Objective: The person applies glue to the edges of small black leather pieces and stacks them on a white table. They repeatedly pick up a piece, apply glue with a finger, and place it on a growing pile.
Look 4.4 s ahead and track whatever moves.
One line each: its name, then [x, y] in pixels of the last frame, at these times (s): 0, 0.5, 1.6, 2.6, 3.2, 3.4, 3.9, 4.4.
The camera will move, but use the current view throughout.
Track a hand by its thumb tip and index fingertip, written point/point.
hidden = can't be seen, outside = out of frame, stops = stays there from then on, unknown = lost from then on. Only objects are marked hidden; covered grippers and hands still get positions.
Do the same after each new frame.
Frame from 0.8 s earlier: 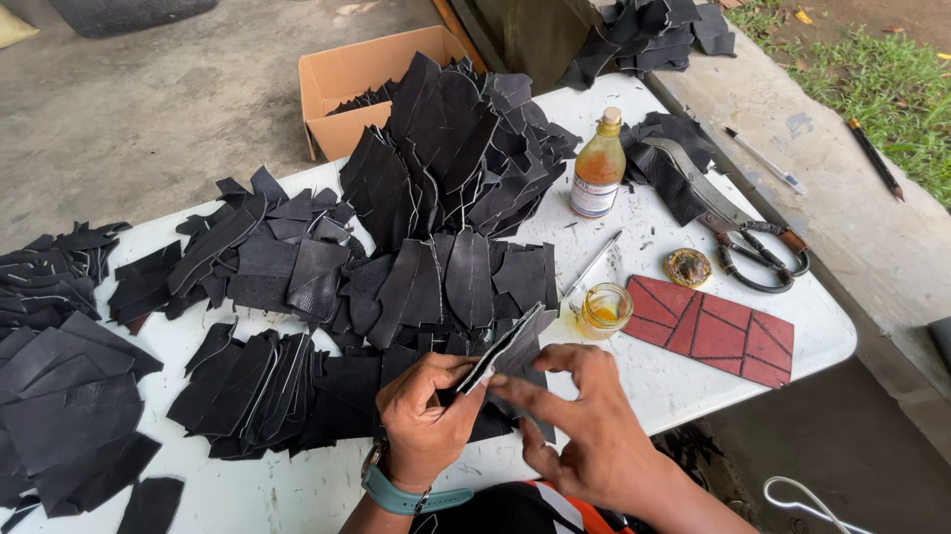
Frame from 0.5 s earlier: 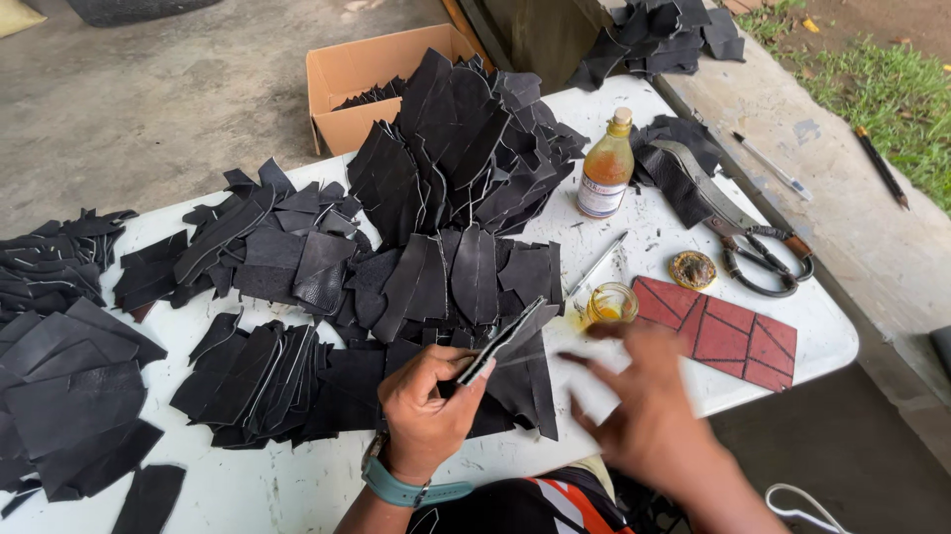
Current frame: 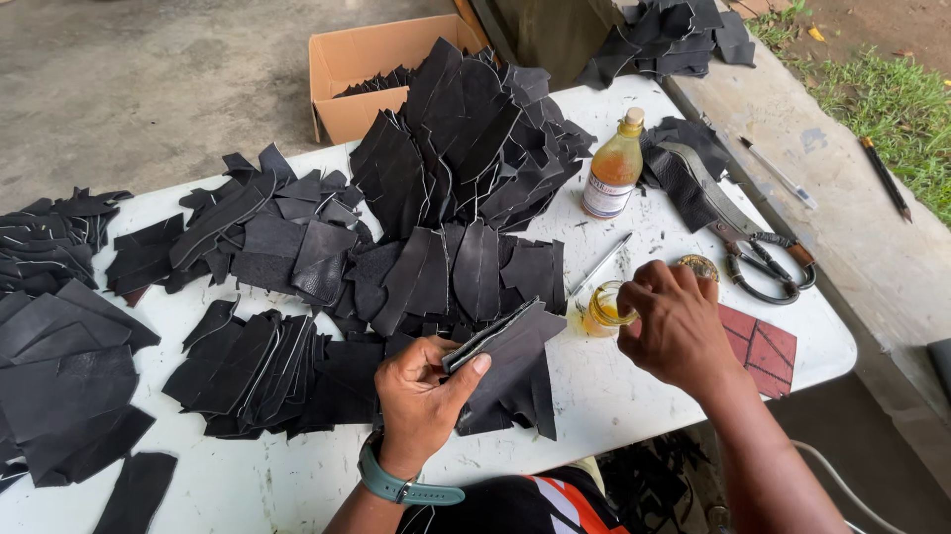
small stack of black leather pieces: [505, 347] [517, 373] [502, 350] [499, 349] [511, 358] [508, 355] [508, 356] [505, 346]
left hand: [480, 358]/[465, 367] [501, 374]/[488, 372] [480, 364]/[463, 370] [476, 364]/[456, 373] [477, 371]/[463, 384] [479, 371]/[463, 385] [483, 371]/[466, 377] [487, 367]/[459, 380]
right hand: [625, 332]/[625, 311] [503, 347]/[551, 256] [497, 472]/[474, 395] [632, 339]/[600, 309] [587, 398]/[565, 317] [568, 409]/[541, 338] [535, 437]/[502, 375] [511, 440]/[480, 376]

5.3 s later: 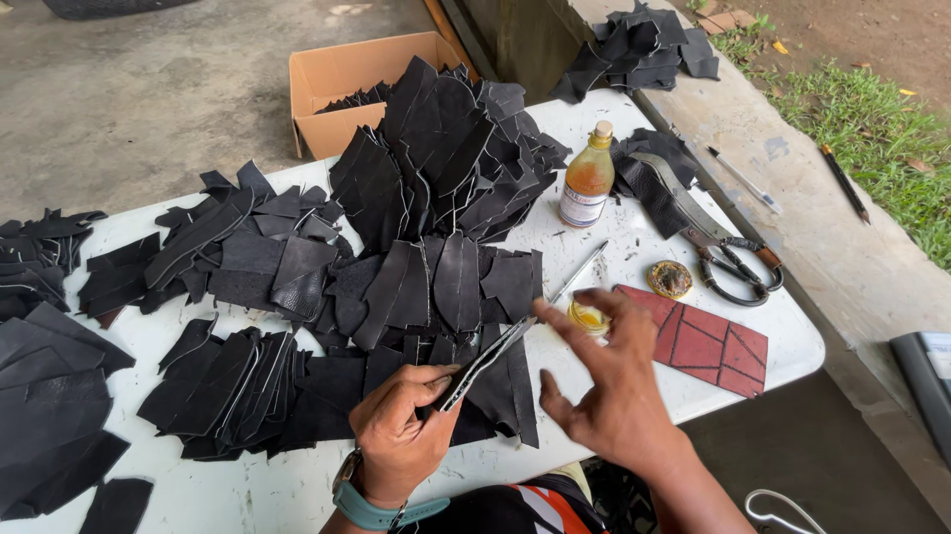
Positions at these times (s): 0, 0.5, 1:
small stack of black leather pieces: [484, 363] [291, 358] [334, 310]
left hand: [462, 380]/[438, 392] [262, 342]/[249, 326] [338, 292]/[354, 261]
right hand: [543, 381]/[532, 307] [587, 360]/[625, 283] [571, 364]/[602, 288]

